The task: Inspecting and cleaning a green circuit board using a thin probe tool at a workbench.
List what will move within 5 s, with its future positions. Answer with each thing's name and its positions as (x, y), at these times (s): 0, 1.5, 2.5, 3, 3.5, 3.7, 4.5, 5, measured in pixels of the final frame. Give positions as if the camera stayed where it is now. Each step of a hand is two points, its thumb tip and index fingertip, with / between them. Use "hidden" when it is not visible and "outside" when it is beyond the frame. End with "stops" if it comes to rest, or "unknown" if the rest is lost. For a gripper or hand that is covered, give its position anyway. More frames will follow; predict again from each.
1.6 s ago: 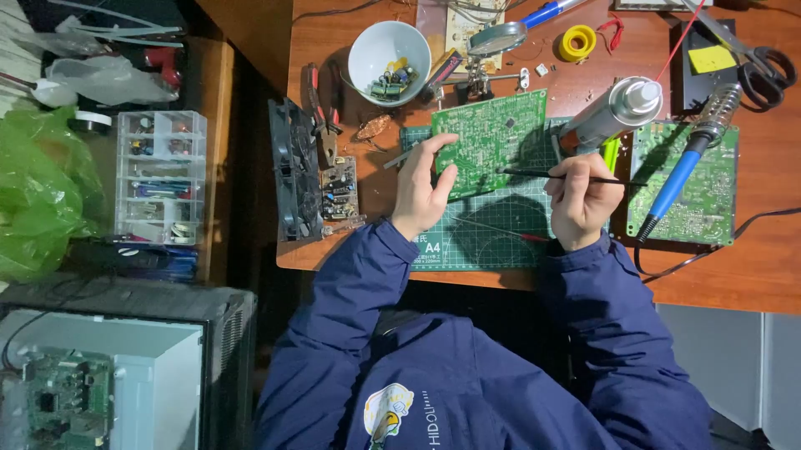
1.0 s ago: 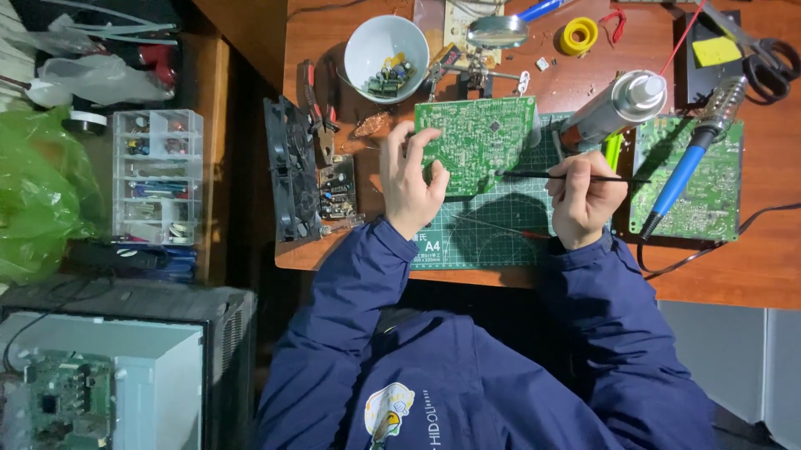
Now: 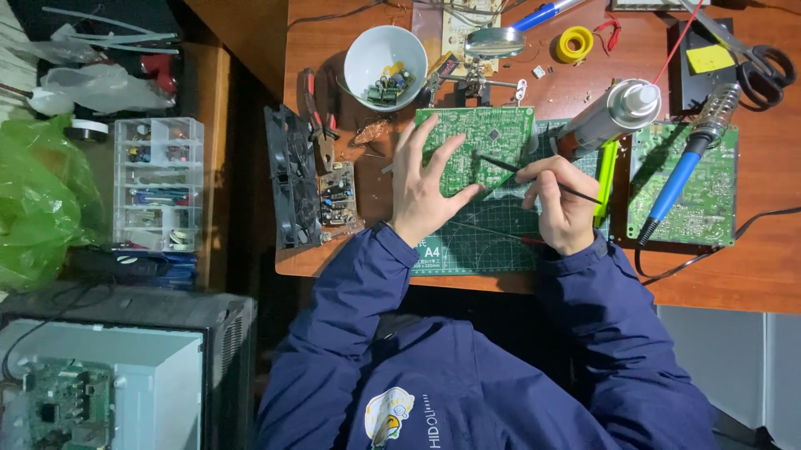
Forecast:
thin black brush: (538, 179) (537, 192) (547, 191) (554, 192) (557, 192) stops
left hand: (479, 186)/(462, 135) (488, 185)/(469, 125) (482, 185)/(474, 136) (485, 185)/(472, 155) (486, 186)/(469, 153) (486, 184)/(472, 154) stops
right hand: (547, 168)/(520, 176) (552, 177)/(514, 192) (563, 171)/(525, 188) (572, 172)/(533, 192) (586, 175)/(538, 191) stops

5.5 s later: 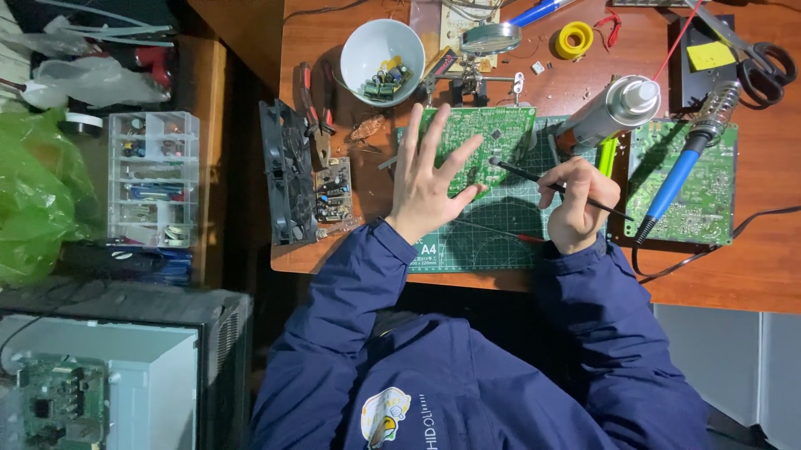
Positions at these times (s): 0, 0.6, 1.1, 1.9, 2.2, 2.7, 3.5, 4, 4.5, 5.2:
green circuit board: (476, 151) (476, 151) (475, 147) (477, 149) (477, 149) (476, 148) (476, 150) (476, 149) (477, 150) (472, 169)
thin black brush: (561, 190) (561, 190) (565, 190) (563, 187) (558, 185) (562, 184) (559, 171) (559, 175) (559, 172) (555, 198)
left hand: (482, 182)/(481, 141) (480, 185)/(468, 135) (481, 180)/(462, 145) (483, 182)/(472, 157) (482, 181)/(466, 154) (481, 182)/(469, 156) (487, 203)/(469, 144) (484, 201)/(466, 136) (484, 194)/(461, 131) (477, 204)/(456, 148)
right hand: (587, 170)/(541, 186) (589, 171)/(542, 187) (600, 172)/(546, 187) (589, 165)/(542, 181) (576, 164)/(537, 181) (582, 163)/(540, 180) (561, 145)/(541, 142) (543, 153)/(539, 125) (547, 152)/(538, 124) (539, 177)/(527, 146)

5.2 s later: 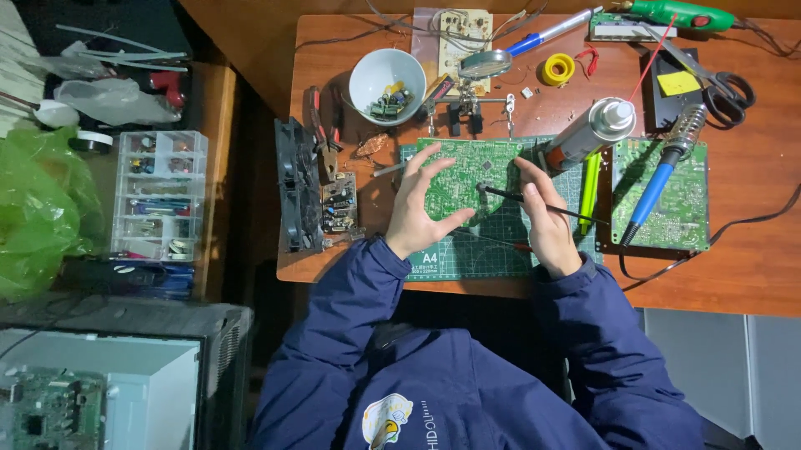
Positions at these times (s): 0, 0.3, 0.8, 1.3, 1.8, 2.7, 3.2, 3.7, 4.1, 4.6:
thin black brush: (544, 206) (546, 213) (548, 215) (541, 217) (555, 214) (542, 201) (556, 199) (544, 210) (541, 205) (574, 199)
left hand: (474, 212)/(453, 160) (475, 213)/(464, 175) (470, 202)/(463, 163) (456, 189)/(449, 162) (459, 190)/(452, 165) (476, 209)/(478, 169) (478, 206)/(481, 174) (476, 210)/(480, 180) (478, 209)/(468, 193) (478, 207)/(486, 178)
right hand: (529, 187)/(517, 160) (536, 194)/(525, 169) (535, 193)/(522, 169) (525, 198)/(507, 177) (530, 192)/(523, 199) (523, 190)/(508, 195) (550, 186)/(529, 193) (523, 202)/(505, 208) (531, 197)/(511, 206) (564, 191)/(538, 196)

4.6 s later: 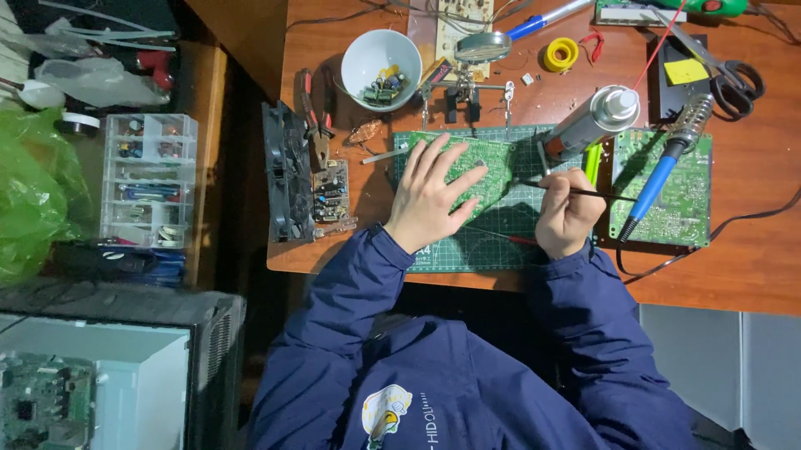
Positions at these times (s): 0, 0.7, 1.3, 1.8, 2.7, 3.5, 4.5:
thin black brush: (574, 191) (578, 187) (577, 190) (583, 189) (574, 182) (542, 188) (537, 190)
left hand: (475, 198)/(483, 168) (480, 198)/(488, 176) (497, 225)/(504, 186) (494, 216)/(501, 185) (488, 203)/(480, 148) (481, 198)/(465, 148) (476, 197)/(472, 154)
right hand: (564, 182)/(537, 188) (565, 173)/(546, 183) (565, 179)/(541, 196) (569, 176)/(544, 189) (561, 171)/(548, 169) (533, 180)/(522, 178) (539, 183)/(518, 180)

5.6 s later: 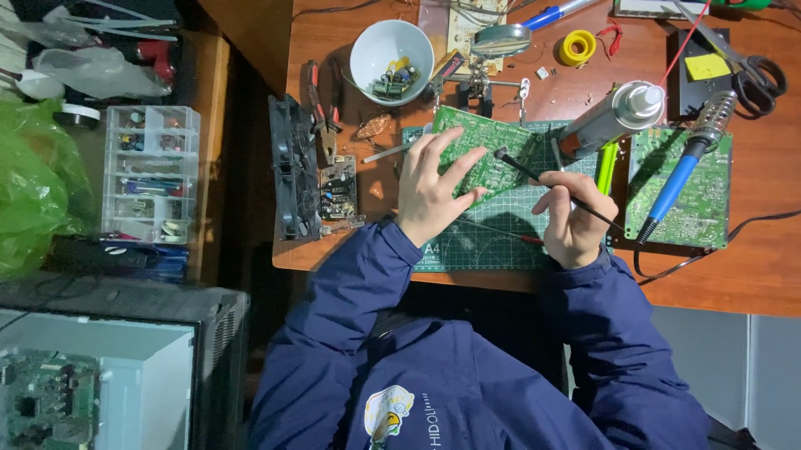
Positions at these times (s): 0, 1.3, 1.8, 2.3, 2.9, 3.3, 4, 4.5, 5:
thin black brush: (561, 191) (550, 181) (548, 177) (546, 179) (553, 179) (562, 179) (557, 185) (541, 188) (535, 186)
left hand: (484, 184)/(484, 148) (483, 187)/(481, 142) (489, 187)/(478, 139) (486, 187)/(478, 143) (485, 186)/(457, 178) (484, 187)/(456, 177) (482, 187)/(467, 167) (483, 187)/(467, 165) (480, 183)/(465, 158)
right hand: (563, 185)/(541, 179) (553, 175)/(529, 176) (556, 172)/(529, 172) (549, 174)/(521, 177) (561, 172)/(530, 180) (561, 169)/(534, 175) (555, 173)/(529, 175) (543, 177)/(517, 180) (537, 178)/(511, 179)

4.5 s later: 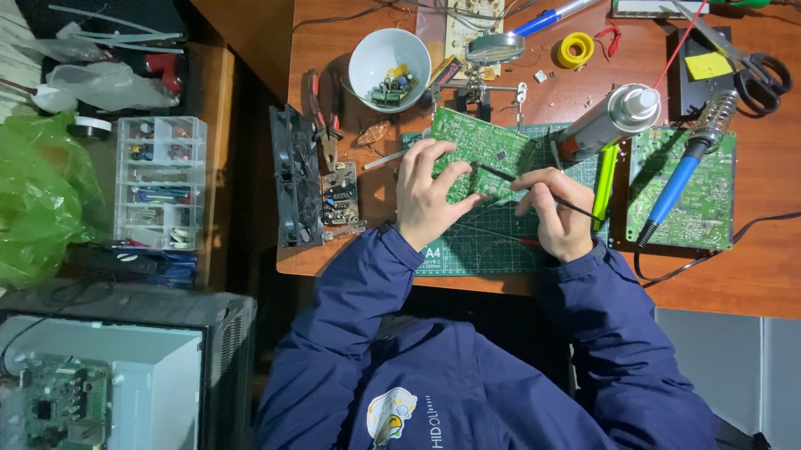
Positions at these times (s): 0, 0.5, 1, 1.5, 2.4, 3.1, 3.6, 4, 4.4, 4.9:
thin black brush: (537, 193) (532, 190) (529, 195) (528, 199) (530, 201) (524, 202) (524, 198) (531, 206) (511, 199) (516, 210)
left hand: (481, 191)/(464, 170) (478, 187)/(462, 163) (480, 187)/(461, 143) (481, 190)/(457, 160) (482, 191)/(461, 148) (484, 194)/(464, 141) stops
right hand: (539, 182)/(514, 184) (532, 182)/(507, 184) (542, 188)/(509, 189) (562, 192)/(508, 194) (550, 202)/(505, 194) (537, 195)/(502, 198) (548, 200)/(504, 192) (528, 185)/(506, 200) (502, 199)/(490, 186) (512, 197)/(492, 202)

